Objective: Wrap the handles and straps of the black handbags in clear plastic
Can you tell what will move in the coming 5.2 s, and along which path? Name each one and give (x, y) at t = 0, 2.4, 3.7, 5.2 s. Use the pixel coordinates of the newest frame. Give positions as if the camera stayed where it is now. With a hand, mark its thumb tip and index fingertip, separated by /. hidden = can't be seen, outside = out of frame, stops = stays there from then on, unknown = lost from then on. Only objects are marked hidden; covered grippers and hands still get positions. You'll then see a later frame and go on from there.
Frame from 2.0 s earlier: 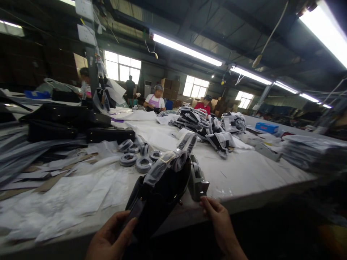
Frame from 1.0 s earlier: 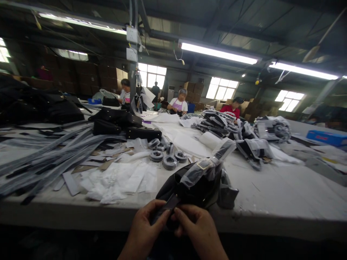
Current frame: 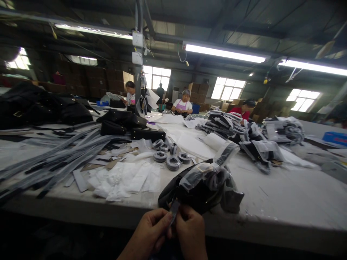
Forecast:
black handbag: (192, 191) (198, 153) (195, 173) (200, 173)
left hand: (173, 210)/(171, 229) (159, 158)/(156, 145) (162, 179)/(164, 183) (168, 205)/(171, 207)
right hand: (173, 206)/(168, 209) (214, 93)/(207, 87) (181, 182)/(177, 193) (180, 185)/(174, 191)

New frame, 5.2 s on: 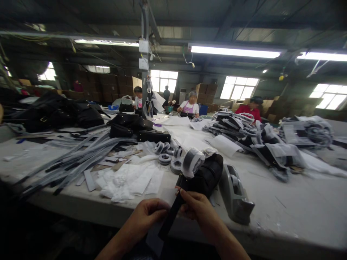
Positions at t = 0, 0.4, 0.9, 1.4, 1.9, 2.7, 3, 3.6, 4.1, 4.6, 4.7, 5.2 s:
black handbag: (202, 179) (201, 177) (200, 177) (197, 176) (199, 175) (201, 174) (202, 173) (199, 174) (198, 175) (197, 184) stops
clear plastic sleeve: (156, 235) (158, 231) (152, 221) (148, 225) (150, 230) (174, 203) (175, 201) (178, 190) (176, 200) (178, 191) stops
left hand: (169, 211)/(172, 213) (171, 203)/(173, 209) (160, 219)/(157, 218) (156, 226)/(155, 222) (158, 215)/(160, 219) (179, 181)/(182, 183) (178, 190)/(178, 191) (174, 196)/(182, 190) (169, 220)/(176, 211) (180, 196)/(178, 196) stops
right hand: (181, 190)/(175, 196) (179, 191)/(175, 198) (183, 186)/(179, 188) (180, 182)/(178, 182) (179, 184)/(175, 188) (181, 184)/(180, 192) (181, 183)/(180, 195) (182, 180)/(179, 194) (182, 182)/(183, 197) (206, 183)/(205, 194) (231, 185)/(232, 185) (250, 189)/(242, 190)

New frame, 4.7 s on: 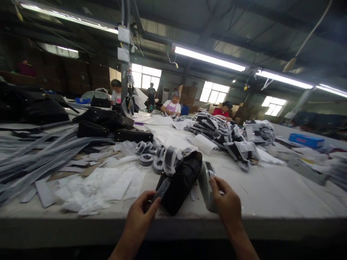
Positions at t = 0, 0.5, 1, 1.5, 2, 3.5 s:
black handbag: (179, 182) (179, 181) (179, 180) (182, 177) (179, 175) (178, 175)
left hand: (162, 198)/(160, 197) (162, 199)/(159, 197) (162, 200)/(159, 199) (162, 201)/(162, 197) (161, 198)/(162, 198) (161, 199)/(158, 215)
right hand: (209, 180)/(210, 180) (224, 181)/(218, 183) (220, 201)/(220, 203) (166, 189)/(166, 201) (166, 193)/(163, 199) (172, 193)/(160, 195)

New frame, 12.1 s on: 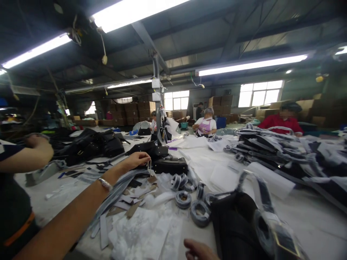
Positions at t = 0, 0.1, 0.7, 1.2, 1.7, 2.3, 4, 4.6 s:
black handbag: (241, 227) (241, 227) (241, 227) (241, 227) (241, 227) (241, 227) outside outside
hang tag with string: (151, 176) (165, 177) outside outside outside outside outside outside
left hand: (153, 158)/(151, 161) (158, 160)/(157, 164) (210, 209)/(206, 217) (218, 218)/(216, 228) (215, 228)/(219, 227) (210, 230)/(210, 223) outside outside

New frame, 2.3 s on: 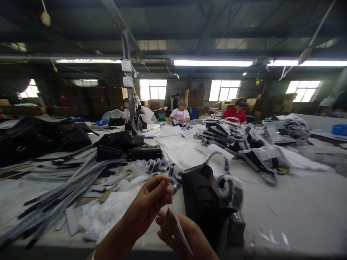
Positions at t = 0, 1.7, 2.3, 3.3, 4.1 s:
black handbag: (205, 202) (213, 207) (211, 203) stops
hang tag with string: (175, 231) (262, 244) (258, 243) (245, 209) (235, 212)
left hand: (166, 183)/(168, 180) (251, 217)/(255, 220) (239, 193)/(239, 193) (242, 205)/(240, 193) (235, 215)/(236, 195)

